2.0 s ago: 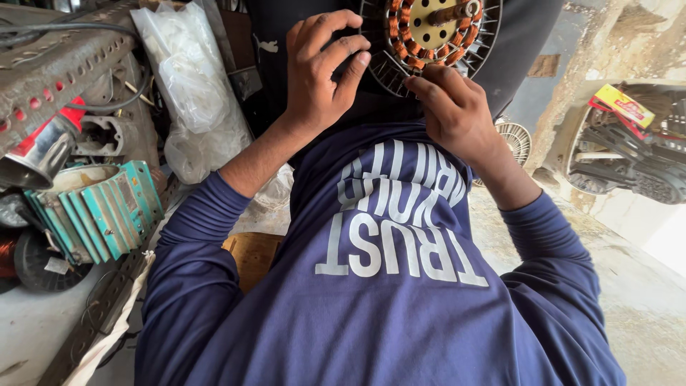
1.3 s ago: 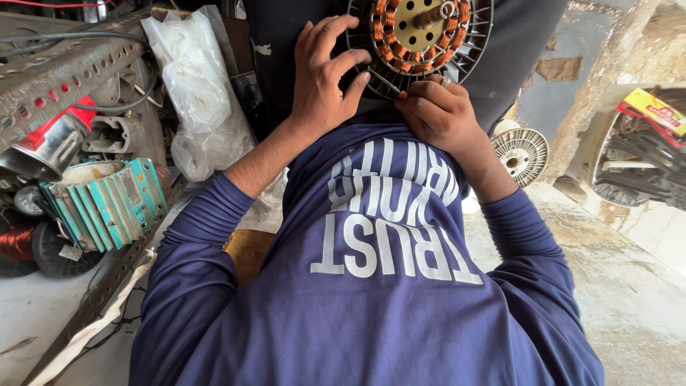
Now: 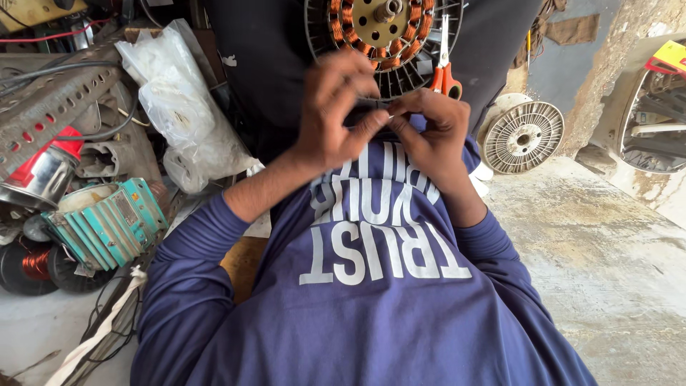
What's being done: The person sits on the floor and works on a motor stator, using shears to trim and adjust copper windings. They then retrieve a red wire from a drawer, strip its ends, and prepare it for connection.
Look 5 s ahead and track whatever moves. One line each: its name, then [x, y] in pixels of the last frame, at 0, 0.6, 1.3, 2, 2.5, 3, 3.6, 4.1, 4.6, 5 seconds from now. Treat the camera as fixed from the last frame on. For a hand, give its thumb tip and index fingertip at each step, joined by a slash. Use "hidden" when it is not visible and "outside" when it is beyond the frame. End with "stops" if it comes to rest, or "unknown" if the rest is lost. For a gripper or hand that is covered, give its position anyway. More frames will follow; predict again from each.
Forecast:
copper-wound motor stator: [381, 15] [381, 15] [366, 33] [360, 38] [359, 39] [368, 33] [363, 28] [368, 28] [368, 31] [374, 18]
left hand: [385, 116]/[371, 97] [352, 64]/[347, 59] [377, 63]/[372, 58] [373, 65]/[372, 53] [373, 66]/[373, 51] [379, 67]/[368, 55] [378, 69]/[369, 54] [379, 71]/[373, 55] [383, 67]/[372, 63] [377, 62]/[371, 56]
right hand: [388, 113]/[395, 113] [417, 96]/[422, 91] [404, 67]/[404, 61] [390, 66]/[389, 58] [387, 65]/[386, 57] [381, 63]/[384, 58] [378, 64]/[381, 57] [378, 59]/[383, 58] [377, 74]/[380, 62] [380, 63]/[384, 57]

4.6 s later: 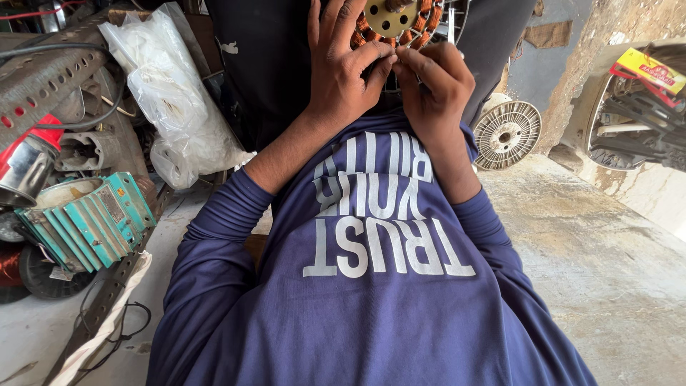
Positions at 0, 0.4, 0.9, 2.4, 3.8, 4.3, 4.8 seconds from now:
copper-wound motor stator: [392, 15] [399, 2] outside [493, 39] [500, 38] [497, 37] [481, 42]
left hand: [399, 56]/[386, 51] [392, 51]/[387, 44] [394, 54]/[383, 23] [453, 35]/[455, 2] [457, 34]/[456, 2] [455, 38]/[453, 1] [442, 45]/[438, 17]
right hand: [396, 62]/[401, 49] [400, 51]/[404, 44] [448, 33]/[449, 28] [613, 304]/[588, 305] outside [604, 138]/[613, 138] [574, 109]/[592, 106]

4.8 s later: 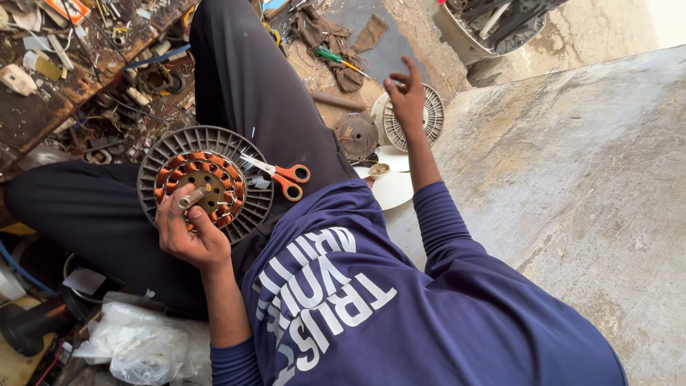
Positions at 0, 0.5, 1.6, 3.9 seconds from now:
copper-wound motor stator: [199, 191] [185, 189] [189, 179] [211, 196]
orange-handled scissors: [279, 175] [279, 175] [279, 175] [144, 28]
left hand: [192, 206]/[188, 187] [295, 264]/[281, 228] [187, 206]/[161, 184] [164, 149]/[168, 137]
right hand: [389, 81]/[399, 67] [358, 99]/[365, 72] [294, 134]/[285, 119] [158, 39]/[145, 16]

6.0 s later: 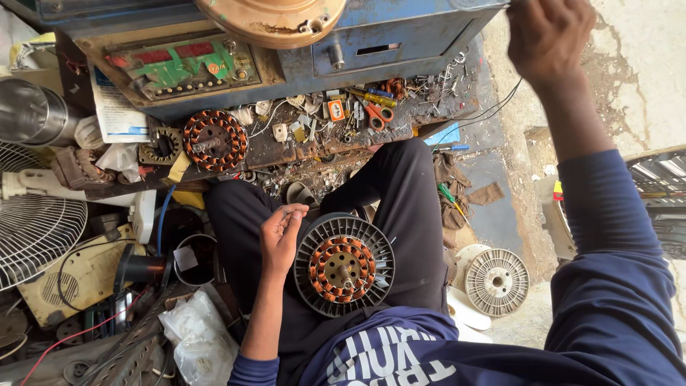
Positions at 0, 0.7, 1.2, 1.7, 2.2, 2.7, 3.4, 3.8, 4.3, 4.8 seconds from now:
thin black cable: [495, 109] [483, 87] [477, 76] stops
left hand: [298, 212]/[305, 208] [306, 219]/[311, 215] [303, 221]/[306, 215] [310, 179]/[344, 156] [346, 219]/[347, 209] [327, 230]/[333, 221] [317, 210]/[324, 210] [328, 221]/[329, 216] [332, 225]/[333, 214] [332, 218]/[331, 209]

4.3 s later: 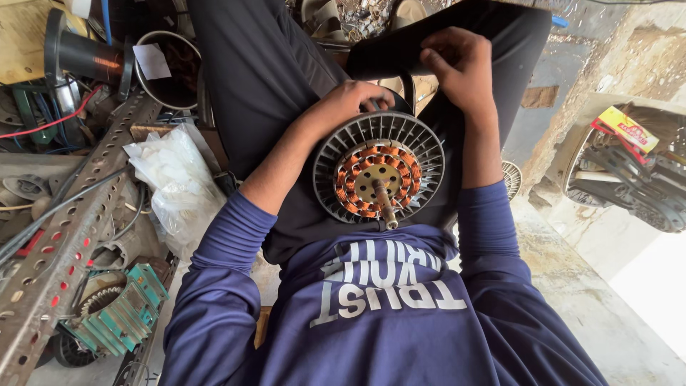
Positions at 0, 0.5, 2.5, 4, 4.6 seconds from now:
black ribbed plastic spool: [378, 169] [378, 171] [373, 158] [388, 229] [388, 229]
left hand: [388, 118]/[394, 103] [392, 110]/[393, 93] [373, 102]/[388, 98] [304, 310]/[284, 306] unknown
right hand: [425, 53]/[427, 47] [423, 71]/[425, 59] outside outside outside

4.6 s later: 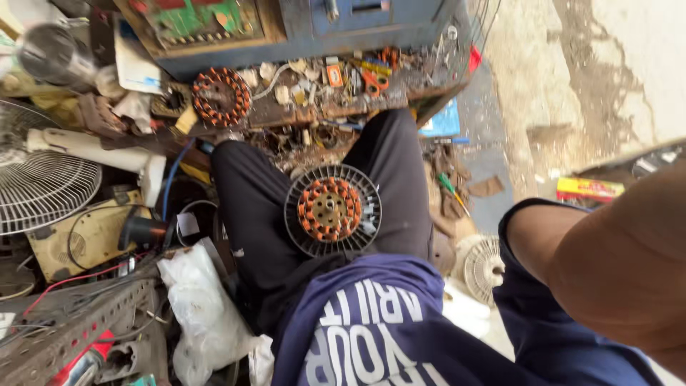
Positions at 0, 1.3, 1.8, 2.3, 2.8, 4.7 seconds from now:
copper-wound motor stator: [329, 208] [329, 208] [324, 224] [322, 224] [322, 234] [322, 234]
left hand: [179, 109]/[154, 79] [255, 266]/[240, 243] [325, 251]/[314, 237] [329, 250]/[322, 244] [271, 221]/[268, 207] [216, 201]/[228, 199]
right hand: [593, 183]/[645, 163] [430, 226]/[463, 200] [348, 244]/[347, 227] [346, 236]/[345, 230] [363, 116]/[372, 80] unknown

